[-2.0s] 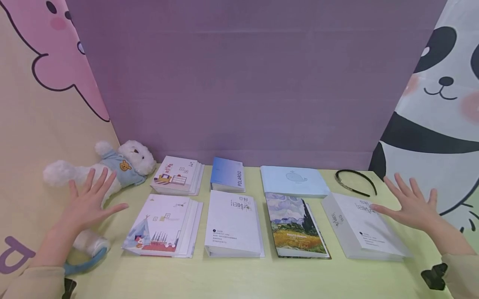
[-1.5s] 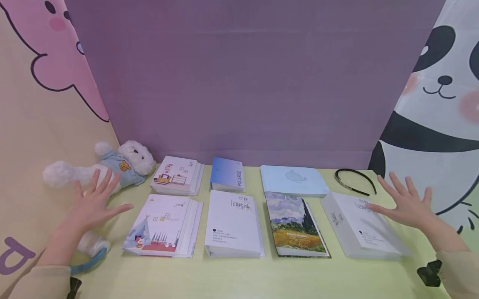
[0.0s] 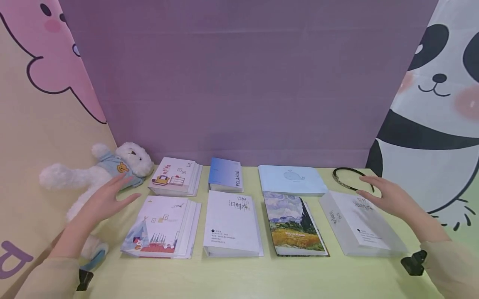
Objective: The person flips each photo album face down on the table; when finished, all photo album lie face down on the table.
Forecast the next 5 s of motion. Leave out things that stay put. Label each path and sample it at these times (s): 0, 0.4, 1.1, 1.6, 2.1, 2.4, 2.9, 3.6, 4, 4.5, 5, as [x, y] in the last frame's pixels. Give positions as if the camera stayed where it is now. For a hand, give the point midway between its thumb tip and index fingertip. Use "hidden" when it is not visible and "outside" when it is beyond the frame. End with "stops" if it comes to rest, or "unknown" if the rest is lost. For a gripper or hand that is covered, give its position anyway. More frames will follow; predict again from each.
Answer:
left hand: [150, 185] [170, 175] [219, 172] [244, 168] [253, 162] [264, 162] [273, 171] [273, 186] [272, 184] [272, 183] [272, 176]
right hand: [362, 185] [348, 182] [318, 179] [306, 178] [297, 179] [296, 181] [295, 185] [291, 186] [291, 186] [291, 183] [291, 180]

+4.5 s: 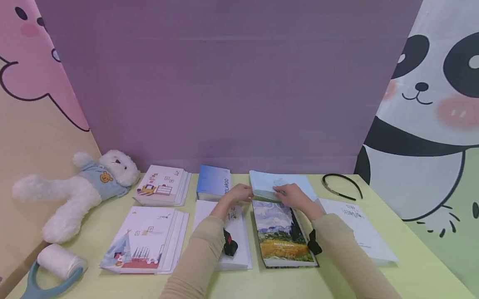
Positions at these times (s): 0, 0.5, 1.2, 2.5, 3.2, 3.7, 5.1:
light blue whale photo album: [283, 186] [281, 187] [273, 181] [272, 177] [275, 162] [276, 164] [274, 184]
left hand: [262, 190] [261, 183] [260, 175] [268, 175] [277, 179] [274, 180] [269, 190]
right hand: [280, 190] [280, 187] [276, 182] [272, 159] [292, 145] [304, 146] [314, 181]

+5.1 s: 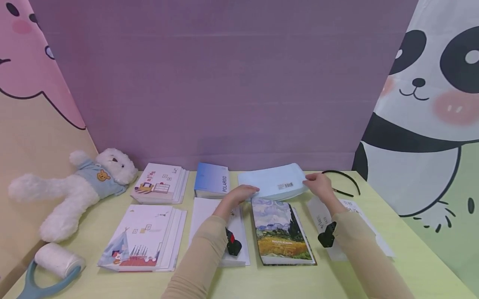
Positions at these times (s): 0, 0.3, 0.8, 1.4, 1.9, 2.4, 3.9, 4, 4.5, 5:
left hand: [267, 188] [268, 189] [269, 187] [265, 190] [265, 189] [262, 186] [216, 168] [212, 169] [204, 177] [206, 187]
right hand: [312, 178] [314, 184] [312, 190] [305, 192] [305, 191] [305, 185] [243, 163] [239, 164] [225, 169] [219, 180]

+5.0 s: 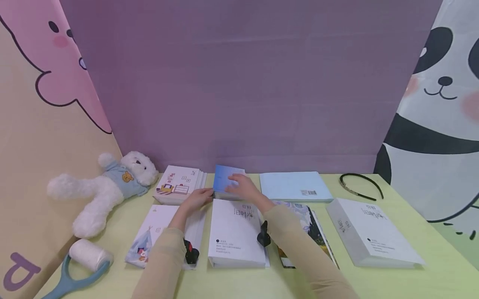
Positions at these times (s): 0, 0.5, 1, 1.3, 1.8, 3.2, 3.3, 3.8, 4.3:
left hand: [223, 188] [224, 191] [227, 188] [223, 183] [218, 180] [229, 180] [230, 181] [235, 186] [235, 189]
right hand: [237, 182] [240, 189] [241, 187] [239, 186] [237, 185] [239, 167] [240, 168] [247, 169] [250, 170]

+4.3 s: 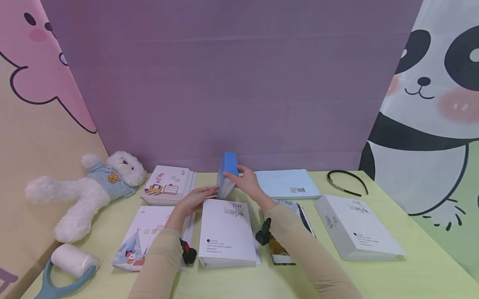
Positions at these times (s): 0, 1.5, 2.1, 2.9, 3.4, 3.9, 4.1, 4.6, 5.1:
left hand: [226, 188] [217, 188] [218, 188] [215, 186] [212, 185] [191, 176] [181, 175] [162, 180] [154, 183]
right hand: [240, 169] [245, 183] [246, 185] [243, 179] [238, 174] [219, 168] [211, 166] [192, 172] [178, 173]

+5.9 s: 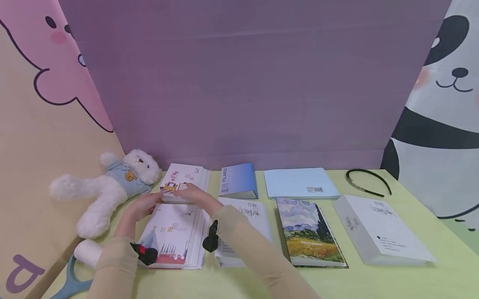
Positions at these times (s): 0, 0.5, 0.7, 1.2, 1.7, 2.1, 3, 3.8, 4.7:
small white cartoon photo album: [184, 183] [184, 182] [184, 179] [183, 176] [183, 174] [183, 174] [189, 170] [189, 170] [192, 173]
left hand: [177, 193] [178, 191] [177, 187] [175, 180] [173, 175] [174, 174] [181, 173] [185, 172] [192, 176]
right hand: [192, 187] [190, 190] [188, 190] [187, 186] [188, 181] [189, 180] [191, 174] [198, 165] [208, 169]

